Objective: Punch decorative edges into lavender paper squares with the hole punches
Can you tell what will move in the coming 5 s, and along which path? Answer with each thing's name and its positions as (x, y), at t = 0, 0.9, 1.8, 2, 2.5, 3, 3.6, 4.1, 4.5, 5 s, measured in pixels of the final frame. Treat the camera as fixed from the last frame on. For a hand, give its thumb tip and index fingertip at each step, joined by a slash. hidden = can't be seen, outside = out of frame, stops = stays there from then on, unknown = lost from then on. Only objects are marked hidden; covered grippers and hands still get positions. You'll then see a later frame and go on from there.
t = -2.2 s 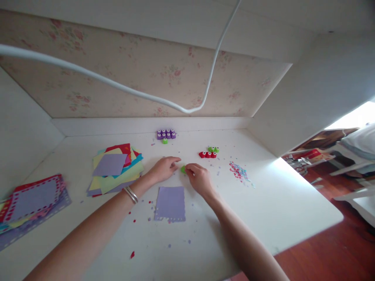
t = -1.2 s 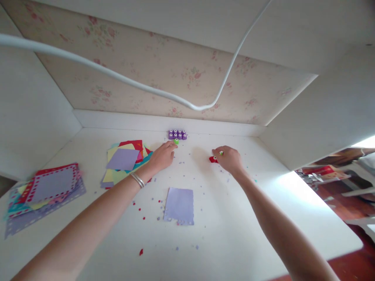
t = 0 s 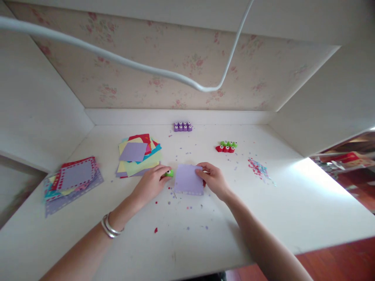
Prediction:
green hole punch: (170, 173) (172, 182) (172, 183) (173, 184) (173, 184) (174, 185) (176, 185) (169, 185) (165, 179) (205, 146)
left hand: (169, 176)/(173, 171) (171, 185)/(176, 177) (170, 186)/(175, 179) (171, 187)/(175, 180) (171, 187)/(175, 180) (173, 180)/(176, 180) (173, 184)/(174, 184) (170, 179)/(172, 182) (169, 182)/(169, 178) (205, 148)/(209, 144)
right hand: (197, 170)/(196, 168) (195, 171)/(193, 170) (190, 180)/(186, 173) (189, 182)/(184, 178) (188, 182)/(184, 178) (189, 183)/(184, 178) (189, 182)/(184, 178) (191, 182)/(185, 178) (195, 182)/(188, 177) (197, 177)/(191, 172)

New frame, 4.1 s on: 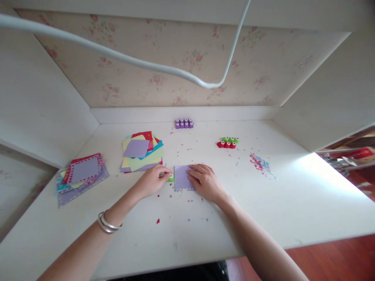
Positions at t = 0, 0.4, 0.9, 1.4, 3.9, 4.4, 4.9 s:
green hole punch: (171, 179) (166, 173) (206, 142) (220, 137) (218, 141) stops
purple hole punch: (178, 125) (178, 125) (178, 125) (178, 125) (176, 145) (170, 175) (169, 177)
left hand: (171, 174)/(173, 176) (170, 176)/(171, 172) (206, 143)/(210, 140) (219, 139)/(223, 135) (177, 146)/(178, 143) (171, 178)/(175, 172) (169, 180)/(172, 173)
right hand: (191, 177)/(186, 173) (195, 176)/(189, 172) (197, 172)/(192, 167) (197, 170)/(193, 166) (249, 184)/(245, 173) (192, 181)/(196, 172) (191, 182)/(189, 167)

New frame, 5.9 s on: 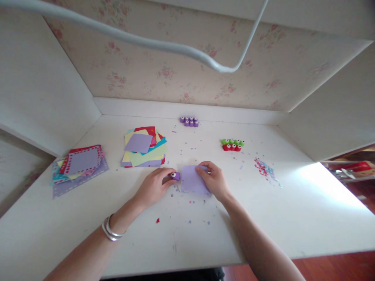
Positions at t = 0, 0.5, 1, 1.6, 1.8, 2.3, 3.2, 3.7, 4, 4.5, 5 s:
purple hole punch: (175, 176) (176, 177) (177, 179) (179, 180) (180, 180) (180, 180) (181, 181) (179, 182) (179, 181) (172, 162) (213, 144)
left hand: (175, 180)/(176, 173) (175, 181)/(177, 173) (178, 184)/(180, 175) (178, 182)/(181, 176) (178, 182)/(182, 177) (177, 175)/(180, 174) (181, 177)/(178, 180) (182, 177)/(178, 180) (181, 181)/(182, 175) (172, 164)/(173, 160) (212, 144)/(215, 143)
right hand: (198, 167)/(198, 167) (196, 168)/(196, 169) (196, 170)/(195, 170) (191, 179)/(186, 174) (191, 179)/(186, 173) (191, 179)/(186, 173) (191, 179)/(186, 173) (191, 179)/(186, 173) (192, 178)/(187, 172) stops

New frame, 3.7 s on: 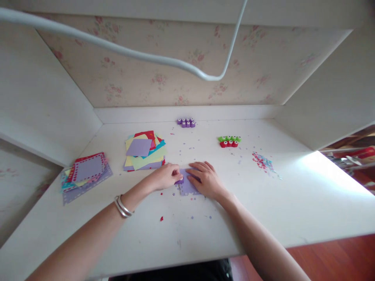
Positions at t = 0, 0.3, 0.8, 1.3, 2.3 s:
purple hole punch: (179, 180) (179, 179) (172, 162) (210, 142) (232, 133)
left hand: (182, 175)/(178, 179) (181, 179)/(182, 173) (172, 164)/(172, 160) (209, 142)/(212, 141) (227, 133)/(231, 134)

